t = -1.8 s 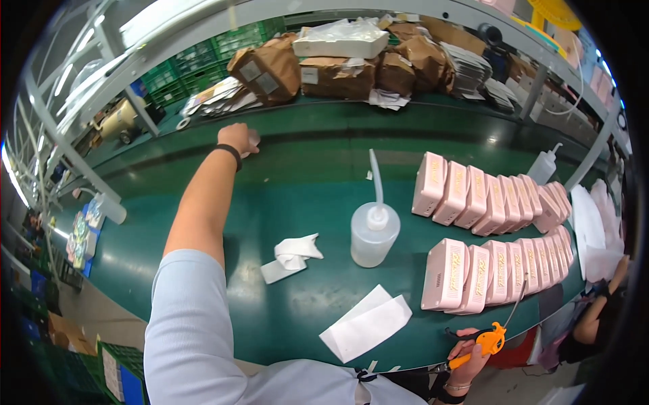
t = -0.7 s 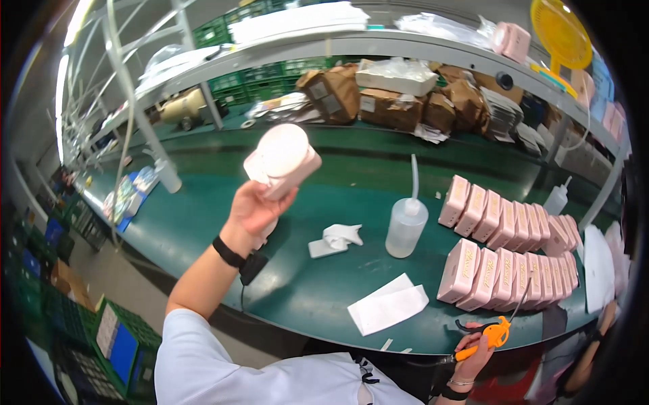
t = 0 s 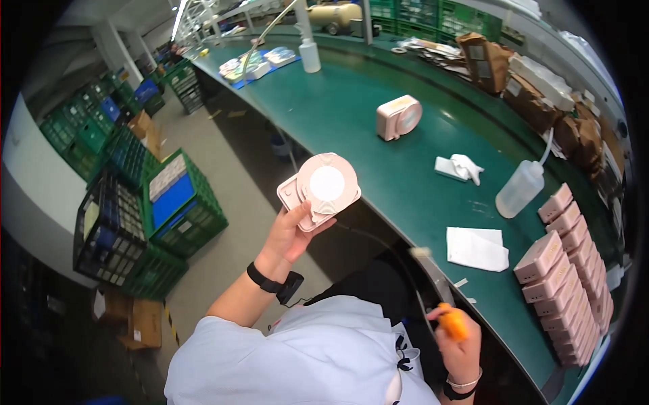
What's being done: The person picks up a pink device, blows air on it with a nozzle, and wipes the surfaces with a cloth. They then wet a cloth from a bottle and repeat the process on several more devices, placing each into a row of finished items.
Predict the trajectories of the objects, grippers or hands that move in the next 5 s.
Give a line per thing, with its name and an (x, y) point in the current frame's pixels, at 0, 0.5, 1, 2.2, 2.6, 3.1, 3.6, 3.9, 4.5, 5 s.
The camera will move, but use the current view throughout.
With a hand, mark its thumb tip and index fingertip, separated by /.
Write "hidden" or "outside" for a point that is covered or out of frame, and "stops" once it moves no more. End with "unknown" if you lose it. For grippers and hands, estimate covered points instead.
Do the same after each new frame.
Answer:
pink record-player-shaped device: (319, 191) (280, 207) (301, 228) (301, 220) (337, 201) (340, 199) (436, 211) (523, 225) (526, 237) (526, 233)
orange air blow gun: (452, 322) (389, 281) (400, 280) (408, 307) (528, 374) (522, 361) (519, 365) (514, 363) (507, 363) (507, 365)
left hand: (305, 201)/(315, 184) (281, 226)/(270, 203) (290, 219)/(302, 218) (285, 221)/(314, 225) (351, 213)/(375, 214) (346, 204)/(374, 211) (431, 212)/(431, 182) (514, 247)/(525, 207) (515, 268)/(534, 225) (512, 257)/(537, 222)
right hand: (434, 329)/(440, 329) (383, 294)/(405, 296) (392, 292)/(413, 295) (396, 317)/(408, 308) (528, 373)/(520, 354) (520, 354)/(511, 345) (518, 359)/(515, 345) (513, 356)/(510, 346) (507, 354)/(505, 343) (507, 355)/(505, 341)

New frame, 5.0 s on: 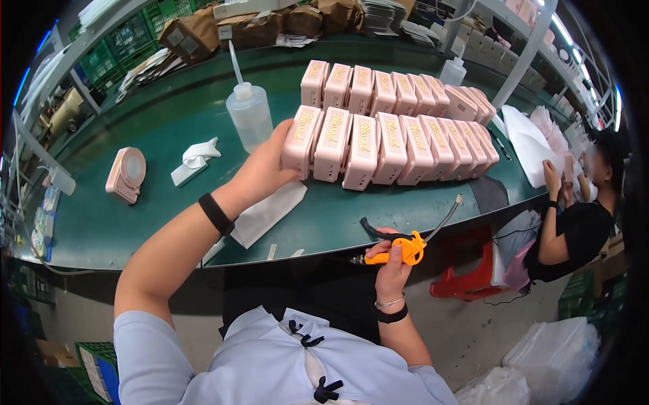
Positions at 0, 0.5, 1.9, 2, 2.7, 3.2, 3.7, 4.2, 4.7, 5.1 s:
pink record-player-shaped device: (301, 141) (307, 142) (309, 144) (311, 144) (346, 144) (373, 140) (404, 148) (396, 150) stops
orange air blow gun: (408, 249) (371, 265) (332, 268) stops
white wiping cloth: (268, 213) (250, 193) (212, 191) stops
row of pink devices: (406, 148) (406, 148) (406, 149) (407, 148) (432, 149) (449, 146) (461, 143) (455, 146) stops
row of pink devices: (393, 91) (393, 91) (393, 91) (393, 91) (393, 91) (393, 91) (393, 91) (393, 91) (394, 98) (405, 101)
left hand: (301, 177)/(297, 124) (234, 200)/(237, 198) (314, 176)/(317, 136) (315, 177)/(318, 136) (345, 175)/(351, 137) (370, 167)/(370, 133) (397, 181)/(407, 155) (367, 154)/(365, 134) (332, 79)/(319, 77) (350, 93)/(334, 85)
right hand: (397, 242)/(384, 232) (359, 259)/(365, 242) (366, 187)/(369, 132) (366, 188)/(369, 136) (402, 186)/(403, 138) (428, 182)/(426, 134) (457, 177)/(457, 138) (416, 208)/(431, 184) (409, 213)/(413, 199) (407, 215)/(408, 205)

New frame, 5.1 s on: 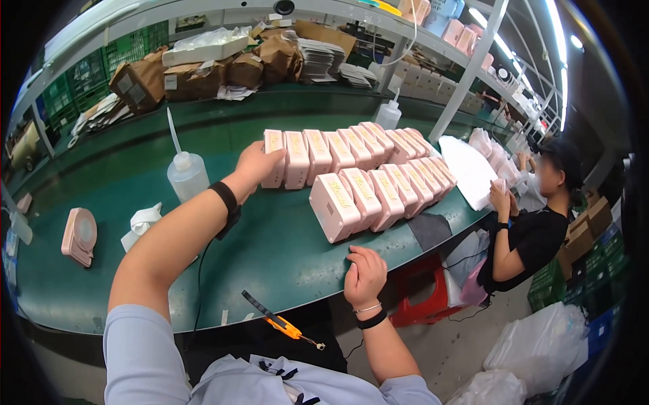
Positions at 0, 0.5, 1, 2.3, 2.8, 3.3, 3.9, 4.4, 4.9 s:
pink record-player-shaped device: (79, 236) (79, 236) (79, 236) (79, 236) (79, 236) (79, 236) (79, 236) (80, 247) (104, 376)
orange air blow gun: (286, 327) (286, 327) (286, 327) (286, 327) (286, 327) (286, 327) (292, 326) (288, 351) (145, 393)
left hand: (286, 152)/(270, 143) (284, 155)/(271, 148) (182, 353)/(185, 330) (91, 303)/(85, 297) (94, 304)/(89, 299) (101, 303)/(95, 298) (76, 250)/(56, 231) (70, 240)/(74, 236) (90, 379)/(90, 369)
right hand: (351, 266)/(351, 256) (353, 260)/(350, 254) (355, 267)/(353, 261) (361, 278)/(361, 268) (361, 279)/(362, 268) (372, 278)/(371, 265) (305, 338)/(315, 327) (286, 335)/(290, 323) (193, 381)/(192, 362)

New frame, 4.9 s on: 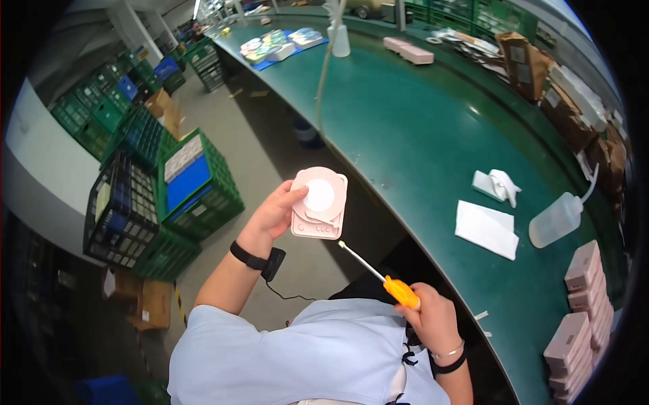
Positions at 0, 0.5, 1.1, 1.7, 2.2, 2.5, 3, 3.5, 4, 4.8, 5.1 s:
pink record-player-shaped device: (318, 202) (299, 221) (288, 246) (278, 237) (297, 242) (321, 249) (386, 225) (415, 199) (430, 210) (425, 200) (428, 207)
orange air blow gun: (401, 293) (375, 271) (391, 265) (381, 281) (423, 305) (481, 346) (505, 392) stops
white wiping cloth: (486, 229) (486, 229) (486, 229) (486, 229) (486, 229) (486, 229) (486, 229) (486, 229) (476, 237) (462, 213) (447, 243)
left hand: (304, 188)/(310, 182) (300, 223)/(293, 207) (284, 238)/(296, 224) (267, 231)/(282, 227) (285, 221)/(304, 209) (306, 223)/(335, 209) (352, 205)/(398, 175) (399, 166)/(437, 160) (412, 190)/(442, 165) (425, 201)/(443, 170) (420, 191)/(439, 164)
right hand: (397, 309)/(417, 300) (372, 294)/(393, 290) (382, 290)/(402, 288) (376, 301)/(397, 299) (407, 323)/(418, 314) (465, 345)/(472, 336) (500, 379)/(499, 375) (477, 305)/(484, 287) (480, 226)/(482, 236) (461, 192)/(466, 213) (451, 225)/(454, 246)

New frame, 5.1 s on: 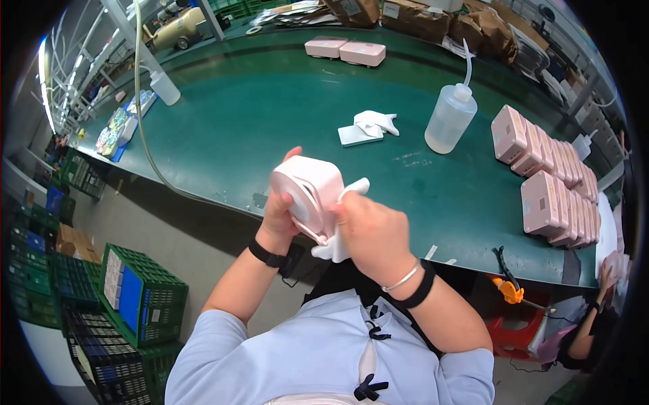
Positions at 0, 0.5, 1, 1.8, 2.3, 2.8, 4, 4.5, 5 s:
pink record-player-shaped device: (308, 197) (318, 205) (385, 238) (521, 199) stops
pink record-player-shaped device: (362, 53) (362, 53) (362, 53) (362, 53) (448, 45) (464, 38) (299, 136) (374, 171) (367, 166)
pink record-player-shaped device: (326, 47) (326, 47) (326, 47) (326, 47) (399, 33) (407, 34) (224, 147) (239, 144) (239, 144)
white wiping cloth: (343, 223) (395, 272) (390, 291) (517, 242) (511, 278) (519, 268) (462, 245) (446, 249) (451, 255)
left hand: (284, 195)/(297, 149) (302, 213)/(298, 150) (391, 275)/(365, 206) (385, 96)/(377, 88) (412, 80)/(422, 53) (420, 81)/(431, 57) (288, 171)/(282, 118) (341, 203)/(300, 165) (338, 200)/(299, 175)
right hand: (334, 205)/(353, 220) (405, 240)/(413, 255) (380, 270)/(395, 229) (522, 222)/(500, 211) (523, 249)/(510, 234) (528, 249)/(515, 241) (468, 234)/(465, 222) (448, 244)/(449, 240) (455, 251)/(456, 249)

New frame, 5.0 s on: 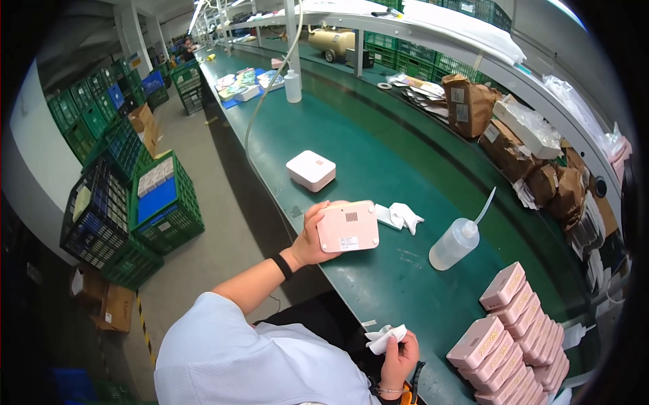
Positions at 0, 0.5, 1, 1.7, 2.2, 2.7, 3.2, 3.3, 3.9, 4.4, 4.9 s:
pink record-player-shaped device: (347, 226) (350, 225) (344, 218) (342, 217) (336, 203) (332, 210) (262, 205) (247, 209) (225, 209) (223, 223) (211, 219)
orange air blow gun: (409, 395) (409, 395) (409, 395) (409, 395) (409, 395) outside (309, 297) (294, 282) (274, 253) (286, 253) (283, 261)
white wiping cloth: (385, 338) (390, 333) (397, 327) (326, 241) (377, 288) stops
left hand: (344, 248)/(327, 213) (344, 241)/(325, 210) (344, 246)/(323, 204) (339, 255)/(324, 209) (326, 231)/(324, 196) (307, 202)/(343, 220) (243, 203)/(277, 217) (230, 209)/(261, 221) (227, 234)/(211, 201) (212, 242)/(223, 214) (199, 230)/(225, 227)
right hand: (391, 338)/(393, 338) (390, 335)/(397, 332) (401, 332)/(408, 327) (300, 277)/(319, 251) (370, 336)/(389, 324) (412, 404)/(419, 404) (307, 313)/(332, 303) (294, 303)/(317, 297) (276, 277)/(297, 273) (285, 274)/(308, 274) (282, 281)/(305, 282)

